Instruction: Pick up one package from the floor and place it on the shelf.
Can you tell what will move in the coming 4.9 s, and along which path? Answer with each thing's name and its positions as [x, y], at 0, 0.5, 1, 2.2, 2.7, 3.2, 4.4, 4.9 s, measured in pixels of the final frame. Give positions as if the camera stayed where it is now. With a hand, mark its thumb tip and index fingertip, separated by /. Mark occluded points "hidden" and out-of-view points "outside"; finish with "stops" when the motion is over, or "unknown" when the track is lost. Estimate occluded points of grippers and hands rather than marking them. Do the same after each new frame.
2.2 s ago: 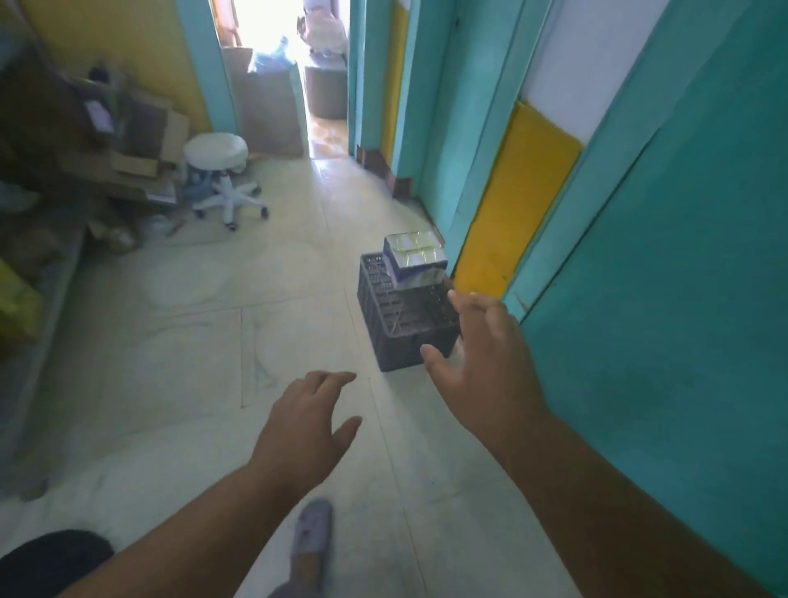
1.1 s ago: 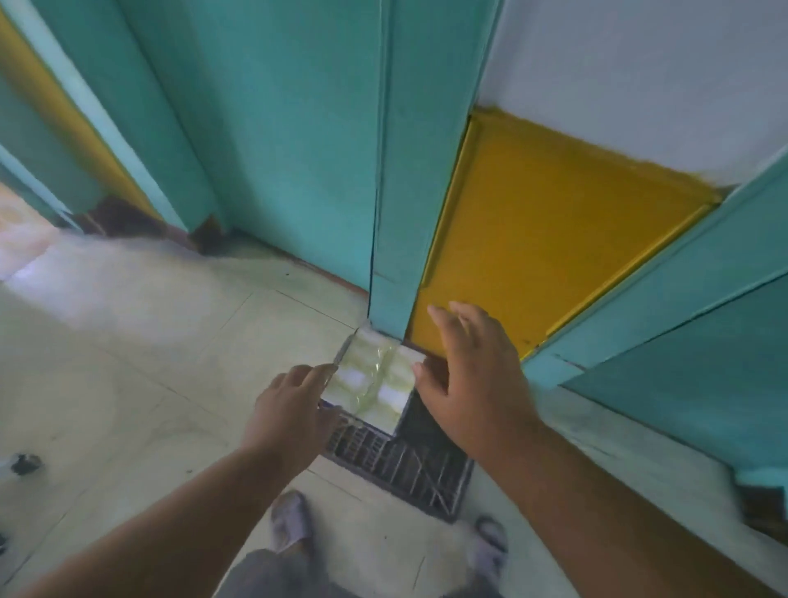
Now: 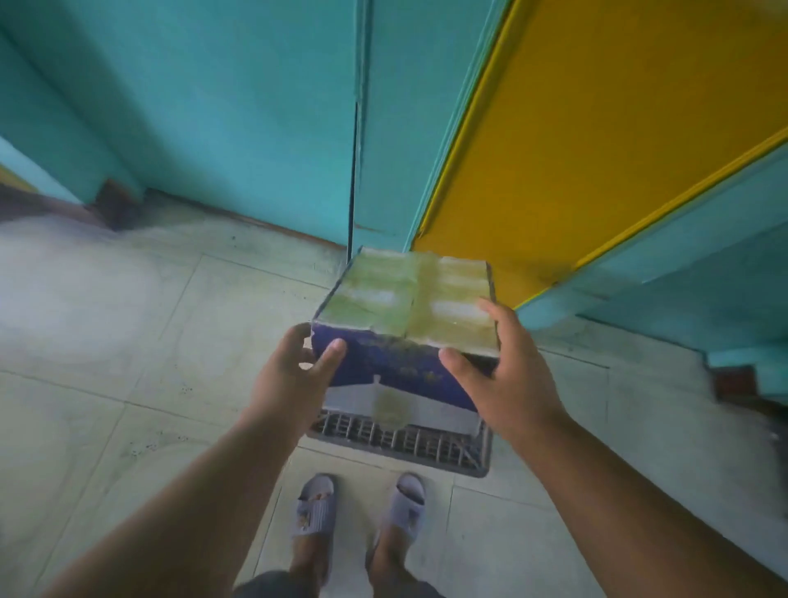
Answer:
white and blue taped box: [404, 335] [628, 342] outside hidden outside outside outside outside
left hand: [337, 336]/[328, 334] [507, 379]/[574, 210] outside outside outside outside outside outside
right hand: [442, 349]/[472, 298] outside unknown

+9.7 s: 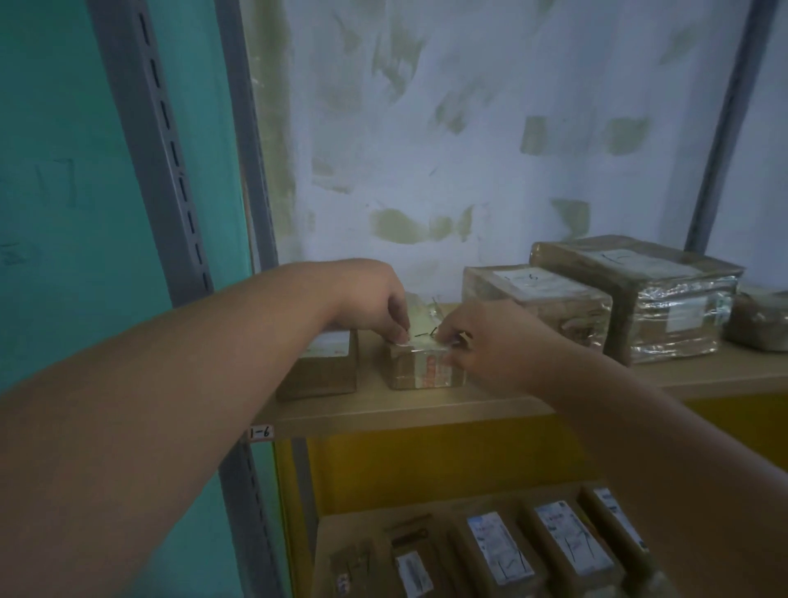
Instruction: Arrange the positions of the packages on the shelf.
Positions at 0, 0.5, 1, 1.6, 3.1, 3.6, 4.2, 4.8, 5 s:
medium taped brown box: [542, 308] [524, 316] [531, 324] [543, 321] stops
large taped brown box: [640, 296] [640, 296] [640, 296] [623, 292] [652, 316] [684, 317] stops
small crumpled taped parcel: [760, 317] [760, 317] [760, 317] [760, 317] [784, 306] [751, 311] [761, 313] outside outside
left hand: [408, 337]/[410, 330] [463, 299]/[460, 284] [513, 295]/[504, 288] [539, 269]/[528, 260] [709, 255]/[680, 251] [754, 292]/[733, 288] [751, 295]/[732, 291] outside [727, 431]/[662, 389]
right hand: [444, 346]/[431, 333] [540, 301]/[536, 277] [556, 318]/[552, 297] [630, 281]/[623, 259] outside outside/[778, 313] outside/[776, 304] outside outside/[748, 315]

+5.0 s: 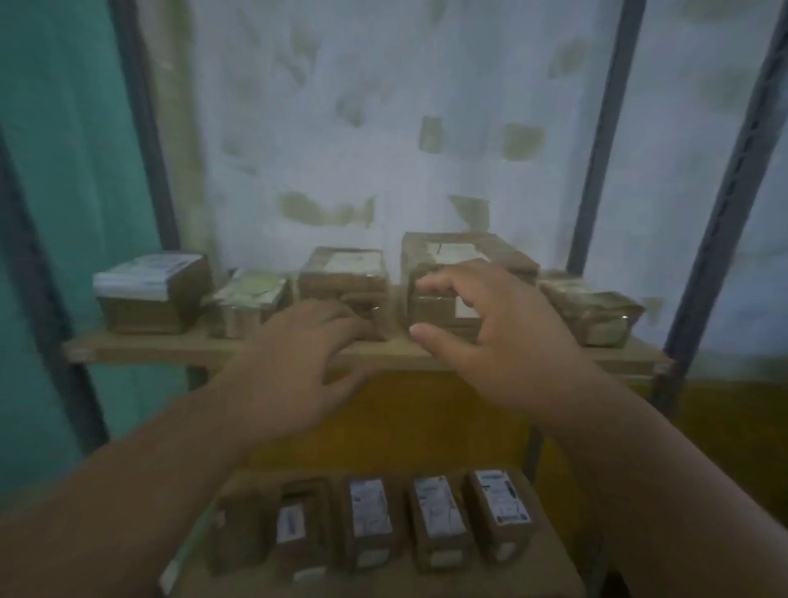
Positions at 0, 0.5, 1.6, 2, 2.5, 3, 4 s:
small taped box with red and blue sticker: [240, 530] [240, 530] [223, 535] [210, 544] [217, 534] stops
left hand: [380, 367]/[379, 340] [120, 590]/[129, 555] [229, 577]/[199, 544] [209, 590]/[184, 552] [226, 576]/[203, 545] [230, 576]/[208, 544] [260, 583]/[268, 549]
right hand: [410, 323]/[409, 277] [122, 506]/[128, 447] [222, 542]/[223, 510] [214, 543]/[217, 513] [240, 512]/[235, 493] [277, 514]/[272, 494] [305, 518]/[310, 488]

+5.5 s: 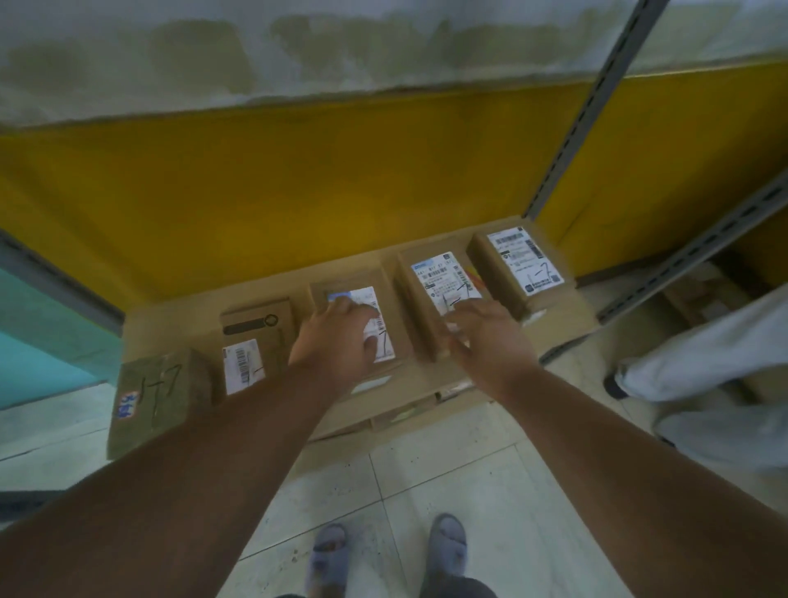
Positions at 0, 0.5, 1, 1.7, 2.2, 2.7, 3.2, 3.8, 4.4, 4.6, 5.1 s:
left hand: [371, 338]/[372, 314] [453, 322]/[441, 287] [455, 313]/[441, 282] [540, 295]/[529, 258] [546, 367]/[520, 334] [423, 597]/[380, 551] [313, 547]/[293, 523] [288, 462]/[282, 439] [282, 479]/[277, 456] [302, 460]/[296, 437] [318, 459]/[321, 438]
right hand: [452, 336]/[449, 319] [494, 328]/[484, 294] [533, 306]/[522, 278] [562, 308]/[553, 279] [591, 316]/[575, 279] [440, 498]/[417, 441] [310, 519]/[302, 490] [294, 430]/[283, 414] [297, 427]/[286, 412] [323, 410]/[316, 388] [320, 424]/[306, 397]

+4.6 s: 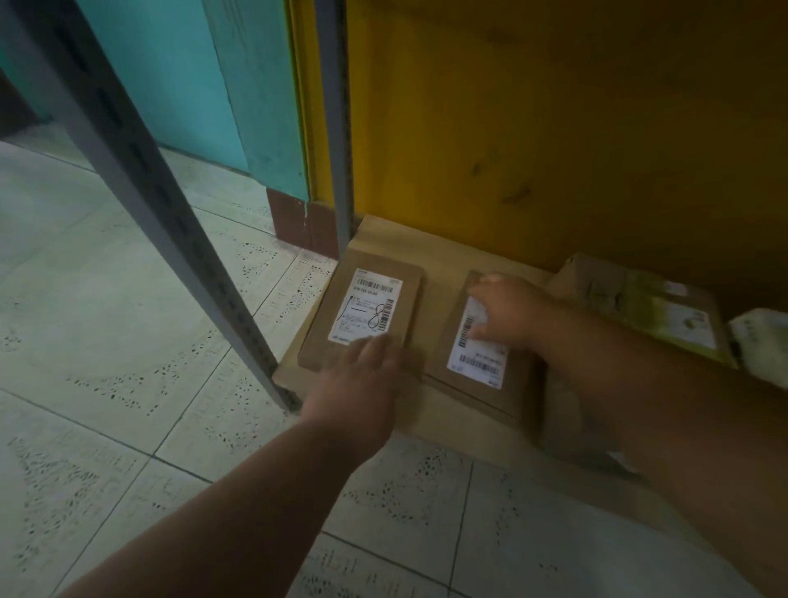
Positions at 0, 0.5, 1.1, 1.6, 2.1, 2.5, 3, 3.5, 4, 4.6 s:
flat brown box with label and pink sticker: [484, 348] [470, 349] [482, 353] [482, 353] [493, 342] [586, 380] [496, 340] [475, 347] [488, 347] [492, 354]
left hand: [387, 380]/[402, 331] [412, 404]/[439, 374] [572, 403]/[573, 382] [445, 372]/[446, 353] [471, 370]/[458, 348] [482, 365]/[487, 347] [435, 364]/[429, 351] [446, 379]/[439, 375] [441, 364]/[431, 340] [474, 380]/[469, 344]
right hand: [467, 334]/[472, 295] [448, 353]/[450, 297] [672, 439]/[687, 387] [517, 387]/[502, 365] [537, 355]/[547, 315] [606, 297]/[593, 271] [499, 303]/[505, 259] [464, 348]/[472, 298] [485, 331]/[495, 299] [630, 401]/[639, 361]

